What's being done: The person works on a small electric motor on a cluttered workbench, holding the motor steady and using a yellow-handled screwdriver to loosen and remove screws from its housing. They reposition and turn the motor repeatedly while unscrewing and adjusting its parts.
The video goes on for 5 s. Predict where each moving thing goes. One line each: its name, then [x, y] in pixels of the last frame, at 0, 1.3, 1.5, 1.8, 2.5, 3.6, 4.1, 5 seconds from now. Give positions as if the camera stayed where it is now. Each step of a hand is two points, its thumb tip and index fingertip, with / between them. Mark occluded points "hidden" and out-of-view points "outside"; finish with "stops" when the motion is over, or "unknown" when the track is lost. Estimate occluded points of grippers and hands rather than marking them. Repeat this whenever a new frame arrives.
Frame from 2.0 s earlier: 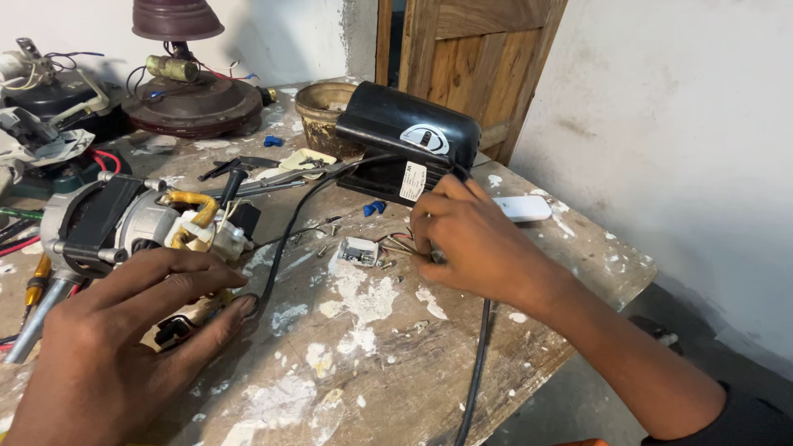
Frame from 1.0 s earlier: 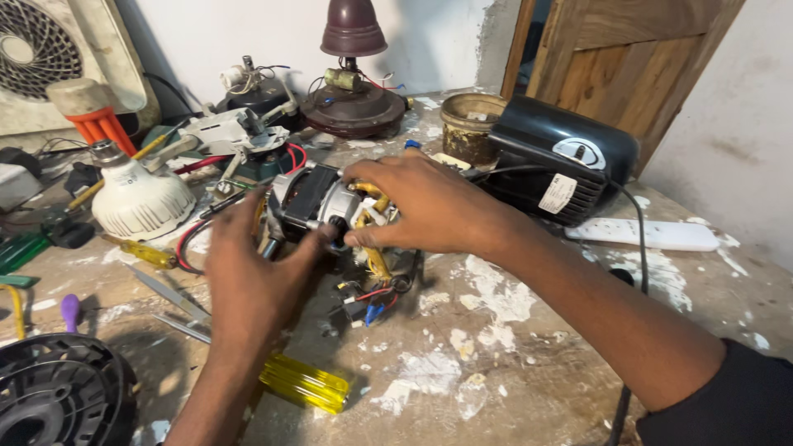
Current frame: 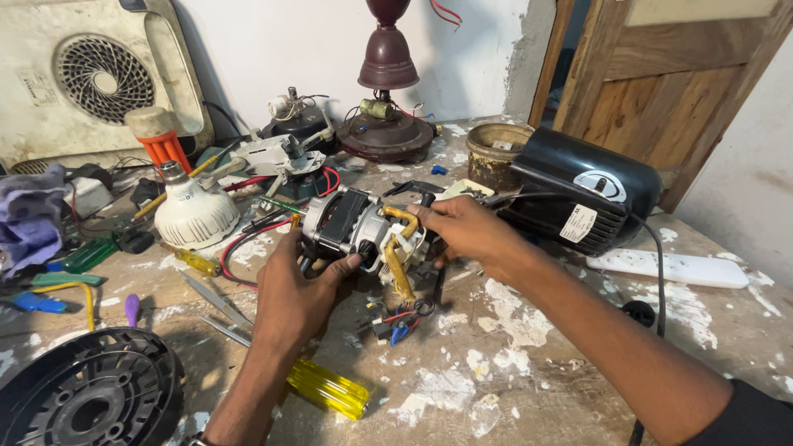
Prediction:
small electric fan motor: [359, 228] [336, 183] [332, 181] [341, 187] [329, 196] [375, 208] stops
left hand: [356, 262]/[316, 242] [305, 231]/[349, 227] [299, 226]/[352, 223] [317, 225]/[377, 235] [300, 226]/[373, 251] [335, 255]/[348, 256] [241, 186]/[230, 144] [325, 157]/[349, 125]
right hand: [410, 211]/[411, 239] [368, 267]/[375, 161] [363, 268]/[405, 148] [380, 268]/[395, 159] [382, 252]/[393, 192] [380, 262]/[406, 176] [382, 257]/[407, 178] [377, 260]/[400, 174]

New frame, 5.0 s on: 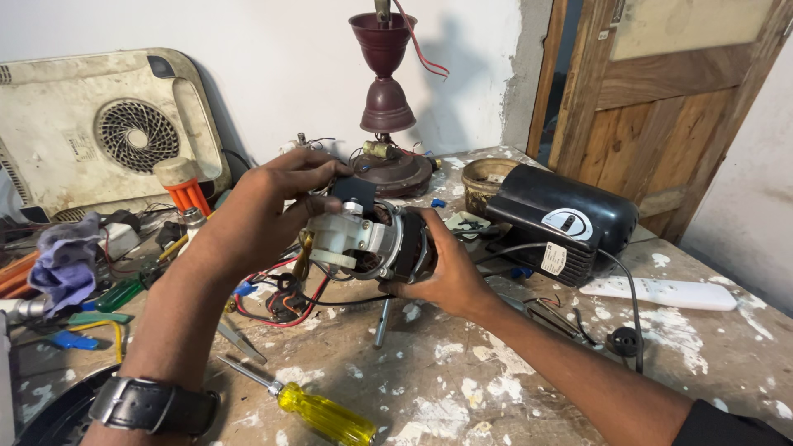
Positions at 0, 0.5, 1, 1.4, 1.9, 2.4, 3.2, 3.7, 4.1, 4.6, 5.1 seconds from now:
small electric fan motor: [378, 243] [376, 241] [375, 240] [375, 239] [372, 240] [374, 241] [361, 265] [365, 281] [370, 284] [365, 289] [360, 284]
large yellow-handled screwdriver: [306, 406] [306, 406] [306, 406] [306, 406] [306, 406] [306, 406] [306, 406] [306, 406] [306, 406] [310, 430] [423, 232]
left hand: [329, 199]/[350, 170] [344, 187]/[351, 176] [356, 181]/[346, 177] [356, 180]/[350, 178] [346, 185]/[327, 164] [340, 189]/[339, 164] [302, 259]/[297, 226] [316, 277]/[302, 253] [330, 278]/[312, 263] [326, 279]/[304, 269] [322, 273]/[300, 263]
right hand: [382, 291]/[402, 209] [383, 292]/[400, 208] [380, 293]/[399, 213] [378, 292]/[397, 212] [380, 292]/[395, 214] [379, 290]/[397, 209] [392, 308]/[380, 225] [412, 311]/[380, 227] [409, 315]/[368, 247] outside/[326, 418] [451, 184]/[444, 173]

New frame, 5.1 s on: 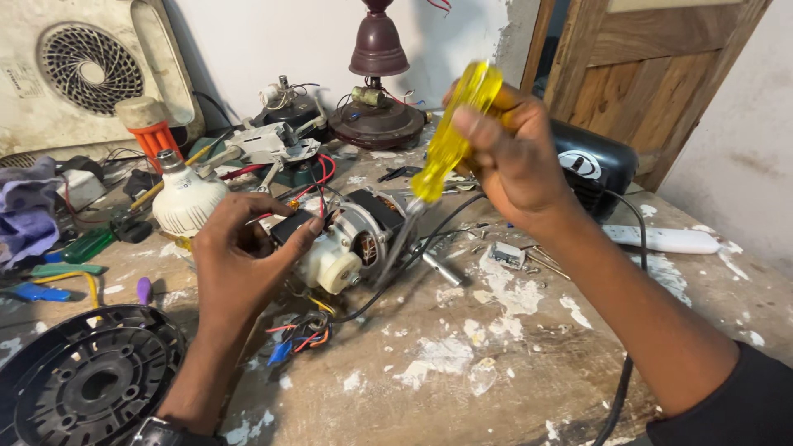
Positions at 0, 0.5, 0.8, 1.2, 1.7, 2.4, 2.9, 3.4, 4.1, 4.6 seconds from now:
small electric fan motor: [352, 235] [348, 247] [347, 250] [350, 248] [339, 232] [324, 223] [323, 229] [325, 228] [322, 226] [316, 233]
large yellow-handled screwdriver: [444, 159] [472, 186] [417, 218] [420, 232] [397, 243] [426, 225] [403, 345] [396, 345] [388, 347] [384, 352]
left hand: [312, 224]/[289, 213] [346, 264]/[325, 204] [347, 264]/[314, 215] [359, 256]/[318, 213] [349, 241]/[309, 223] [339, 233]/[290, 217] [328, 227]/[285, 205] [327, 228]/[283, 200] [323, 224]/[285, 203] [377, 334]/[348, 291]
right hand: [457, 122]/[447, 114] [428, 201]/[441, 156] [382, 236]/[378, 198] [400, 266]/[419, 226] [391, 261]/[391, 221] [391, 258]/[402, 202] [380, 329]/[407, 326] [374, 331]/[396, 333] [365, 337]/[386, 334] [370, 329]/[369, 318]

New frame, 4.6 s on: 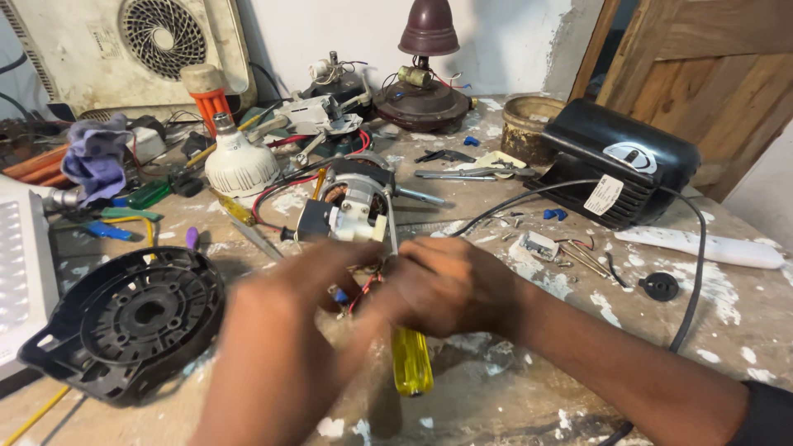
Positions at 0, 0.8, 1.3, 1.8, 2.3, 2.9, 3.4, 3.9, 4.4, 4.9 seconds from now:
large yellow-handled screwdriver: [404, 320] [369, 286] [330, 284] [339, 288] [340, 272] [344, 267] [344, 268] [348, 265] [361, 257] [342, 231]
left hand: [398, 304]/[376, 261] [363, 342]/[353, 275] [328, 349]/[329, 280] [349, 342]/[328, 276] [345, 320]/[327, 262] [333, 319]/[330, 271] [325, 328]/[329, 255] [327, 322]/[335, 254] [348, 303]/[341, 258] [347, 213]/[348, 254]
right hand: [393, 301]/[393, 290] [397, 183]/[397, 137] [359, 156]/[355, 133] [371, 157]/[361, 145] [369, 158]/[360, 144] stops

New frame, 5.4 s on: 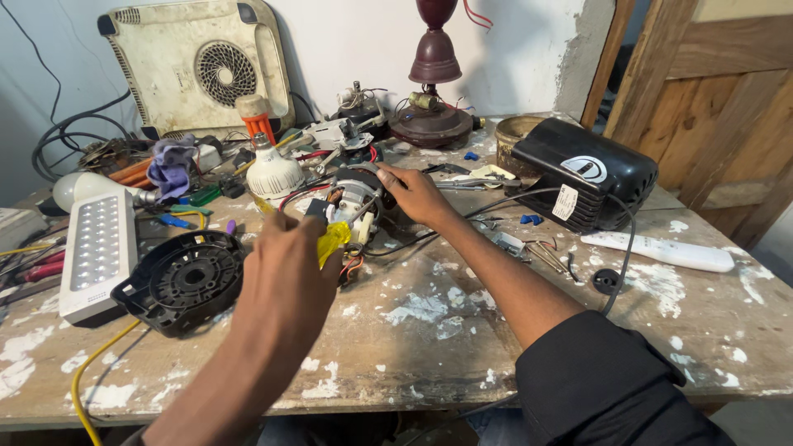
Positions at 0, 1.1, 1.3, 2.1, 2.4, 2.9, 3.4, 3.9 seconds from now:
large yellow-handled screwdriver: [332, 239] [347, 232] [345, 240] [359, 243] [361, 251] [368, 243] [347, 235] [344, 250]
left hand: [342, 247]/[325, 225] [347, 226]/[349, 257] [359, 249]/[353, 274] [343, 298]/[343, 251] [351, 309]/[353, 266] [355, 278]/[350, 258] [343, 222]/[353, 237] [359, 249]/[360, 277]

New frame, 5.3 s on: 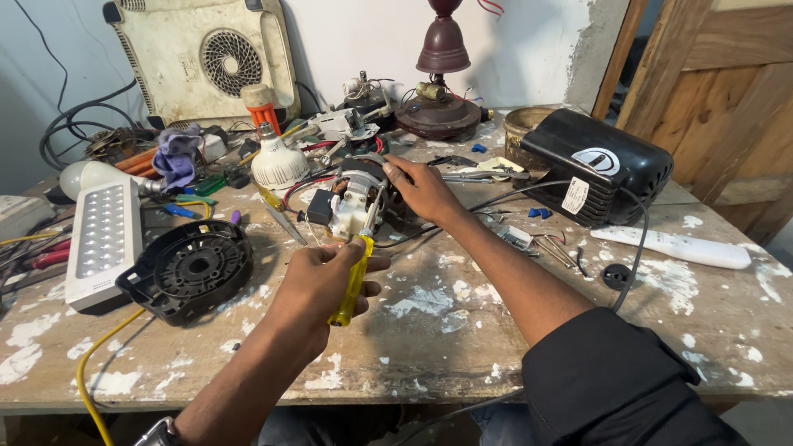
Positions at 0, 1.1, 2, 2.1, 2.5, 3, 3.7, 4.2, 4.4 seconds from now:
large yellow-handled screwdriver: [358, 256] [345, 251] [350, 243] [350, 242] [357, 247] [359, 246] [355, 232] stops
left hand: [359, 241]/[368, 259] [356, 251]/[337, 255] [360, 246]/[339, 264] [360, 244]/[340, 261] [366, 266]/[346, 245] [357, 285]/[343, 257] [339, 281]/[347, 243] [356, 245]/[332, 227] [345, 256]/[332, 234]

